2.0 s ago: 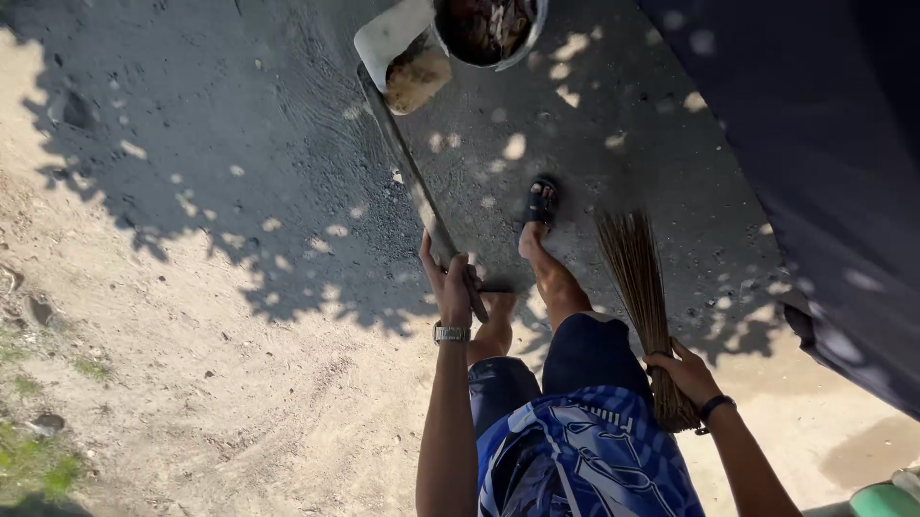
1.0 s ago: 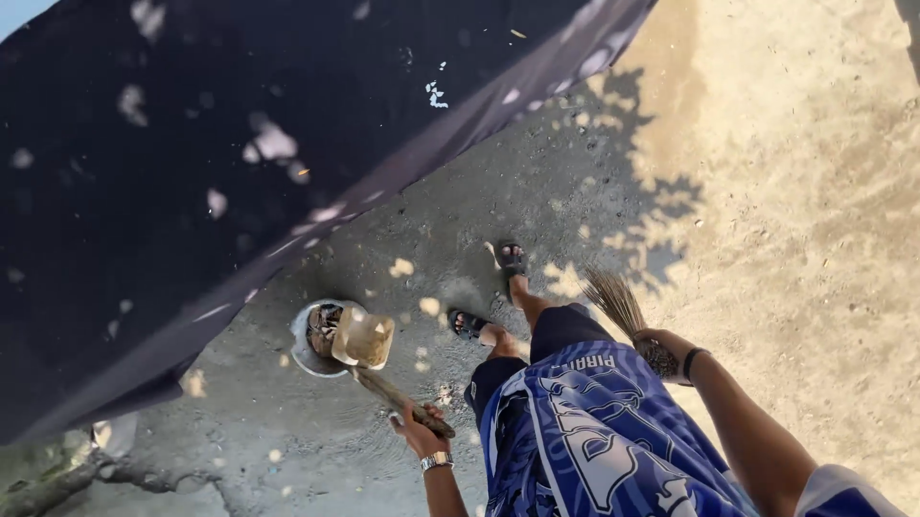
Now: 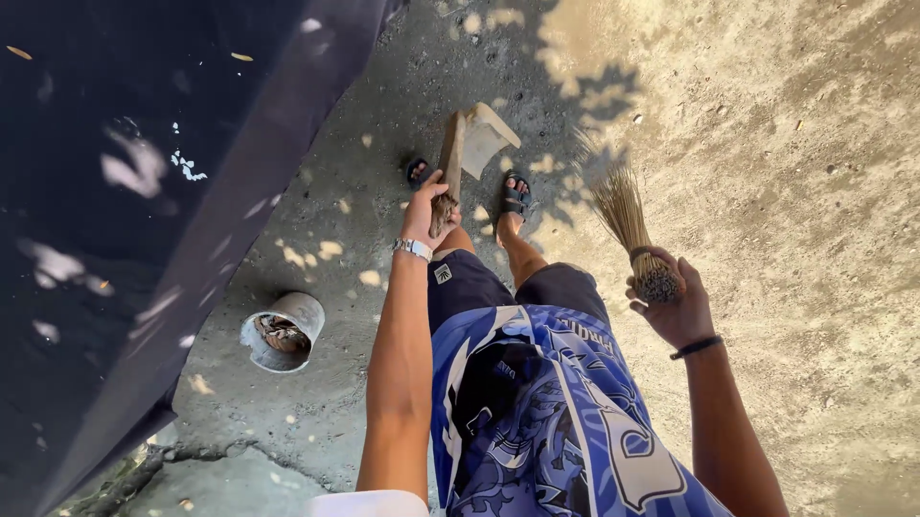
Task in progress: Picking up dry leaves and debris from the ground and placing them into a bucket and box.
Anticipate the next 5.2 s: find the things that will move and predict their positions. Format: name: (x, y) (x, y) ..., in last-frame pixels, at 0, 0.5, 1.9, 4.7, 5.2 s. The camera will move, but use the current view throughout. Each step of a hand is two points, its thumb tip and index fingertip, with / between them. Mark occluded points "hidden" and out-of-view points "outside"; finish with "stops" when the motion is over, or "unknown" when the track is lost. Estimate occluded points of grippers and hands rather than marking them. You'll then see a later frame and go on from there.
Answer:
plastic dustpan with wooden handle: (474, 146) (462, 38) outside hidden hidden
stick broom: (630, 227) outside outside hidden hidden
gray bucket with chipped rim: (283, 333) (283, 333) (283, 333) outside outside
bunch of dry leaves and debris: (282, 335) (282, 335) (282, 335) outside outside
left hand: (441, 186)/(442, 169) (456, 31)/(462, 25) (443, 292)/(448, 290) outside outside
right hand: (679, 259)/(644, 252) outside (618, 126)/(632, 130) outside outside

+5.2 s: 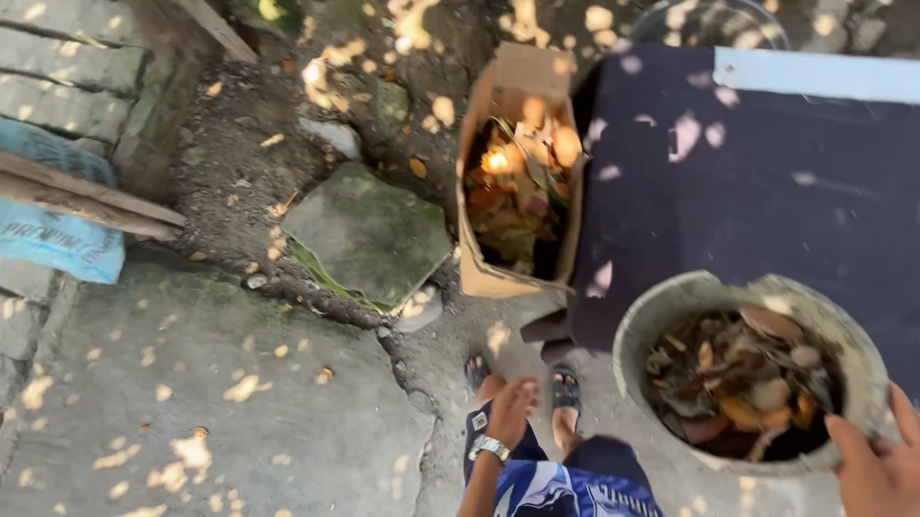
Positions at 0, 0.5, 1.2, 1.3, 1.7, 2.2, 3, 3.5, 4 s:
gray bucket with chipped rim: (747, 373) (596, 199) (556, 110) (568, 102) (561, 104) (627, 133) (669, 244) (672, 161) (612, 161)
bunch of dry leaves and debris: (740, 385) (621, 230) (506, 174) (494, 168) (500, 150) (515, 138) stops
left hand: (530, 382)/(538, 378) (566, 279)/(584, 280) (552, 209)/(602, 209) (561, 201)/(609, 203) (545, 196)/(601, 206) (548, 218)/(551, 215) (528, 201)/(546, 177) (562, 152)/(582, 119) (565, 182)/(551, 179)
right hand: (846, 417)/(887, 389) (657, 218)/(680, 198) (494, 79)/(498, 80) (502, 67)/(511, 61) (538, 34)/(538, 39) (700, 177)/(722, 162) (694, 330)/(716, 338) (699, 222)/(753, 223) (613, 143)/(683, 121)

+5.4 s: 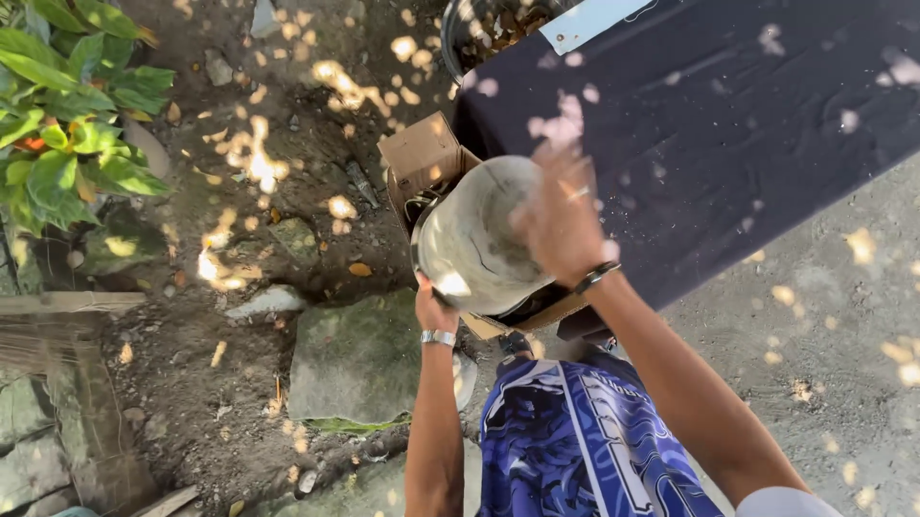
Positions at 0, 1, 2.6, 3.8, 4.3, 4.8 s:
gray bucket with chipped rim: (486, 237) (598, 233) hidden outside (279, 486) (345, 374)
left hand: (418, 274)/(430, 261) (589, 270)/(581, 257) (450, 441)/(431, 420) outside (303, 515)/(319, 511) (330, 398)/(341, 400)
right hand: (524, 205)/(540, 151) (707, 275)/(717, 255) unknown

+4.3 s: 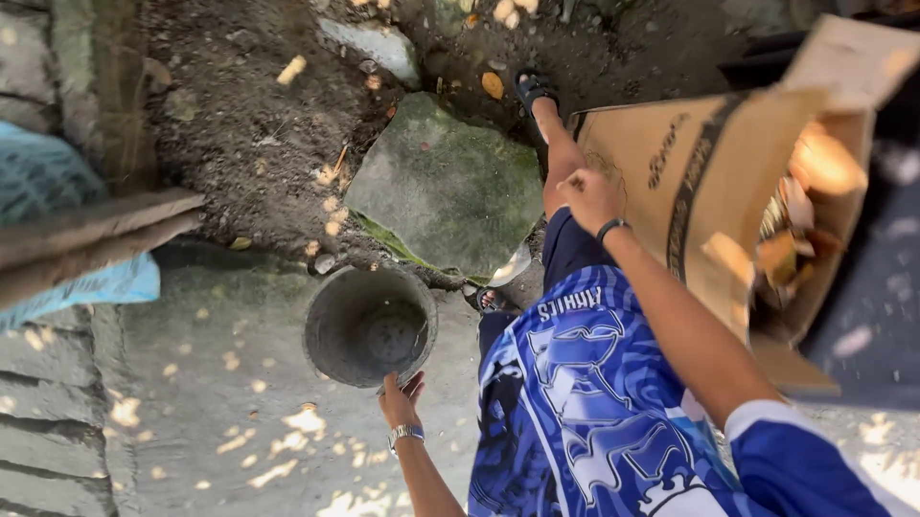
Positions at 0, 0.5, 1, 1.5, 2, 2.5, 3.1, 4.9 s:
gray bucket with chipped rim: (369, 326) (450, 229) (471, 226) (479, 23) outside (395, 74) outside hidden
oval orange leaf: (492, 86) (492, 86) (531, 14) outside outside (407, 58) outside hidden
left hand: (391, 374)/(401, 373) (440, 257)/(447, 265) (465, 240)/(469, 254) (458, 54)/(456, 73) outside (378, 94)/(376, 110) outside/(446, 7) unknown
right hand: (556, 187)/(568, 198) (512, 102)/(508, 95) (498, 99)/(496, 95) outside outside outside outside unknown

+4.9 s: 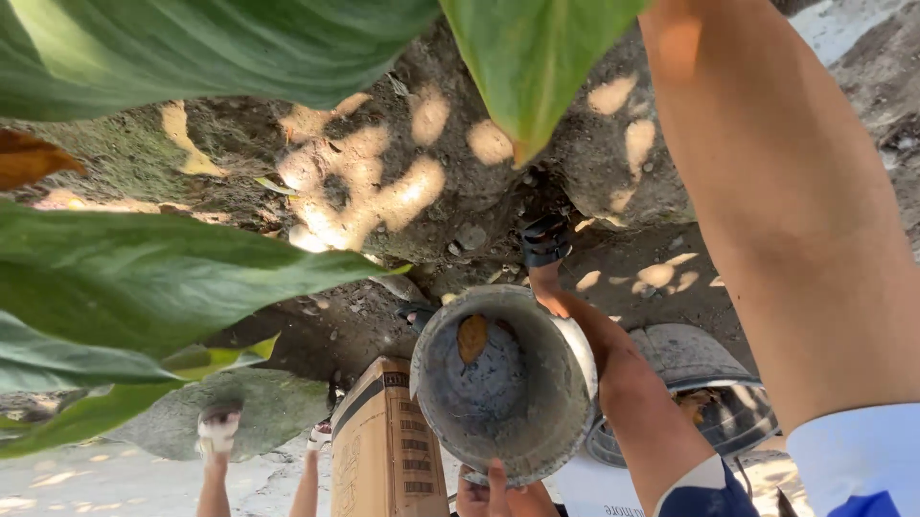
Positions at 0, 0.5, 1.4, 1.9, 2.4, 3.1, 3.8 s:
gray bucket with chipped rim: hidden hidden (480, 436) (374, 479) (290, 457) (295, 439) (223, 492)
oval orange leaf: hidden hidden (435, 411) (348, 478) (262, 431) (271, 419) (200, 485)
small orange leaf piece: hidden hidden (480, 486) (359, 467) (270, 416) (280, 406) (210, 478)
narrow yellow leaf: hidden hidden hidden (266, 227) (266, 227) (235, 276) (230, 492)

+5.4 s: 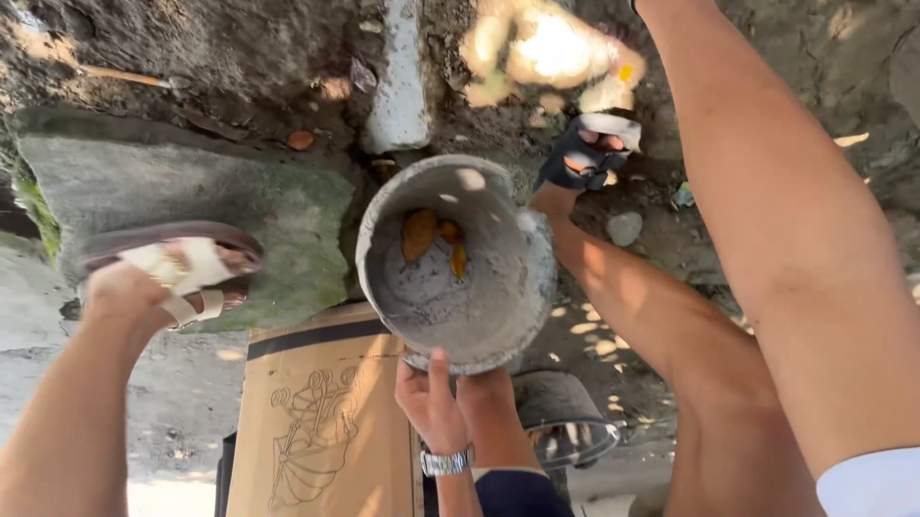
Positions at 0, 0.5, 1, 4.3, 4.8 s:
gray bucket with chipped rim: (456, 264) (445, 266) (451, 268) (475, 233) (453, 305)
oval orange leaf: (418, 234) (392, 231) (416, 249) (429, 205) (442, 263)
small orange leaf piece: (448, 230) (430, 224) (446, 243) hidden hidden
narrow yellow leaf: (459, 260) (443, 260) (460, 271) (482, 222) hidden
dark brown leaf: hidden hidden hidden (455, 192) (481, 253)
left hand: (436, 349)/(431, 340) (431, 369)/(431, 361) (445, 351)/(443, 346) (472, 328)/(467, 320) (411, 415)/(404, 409)

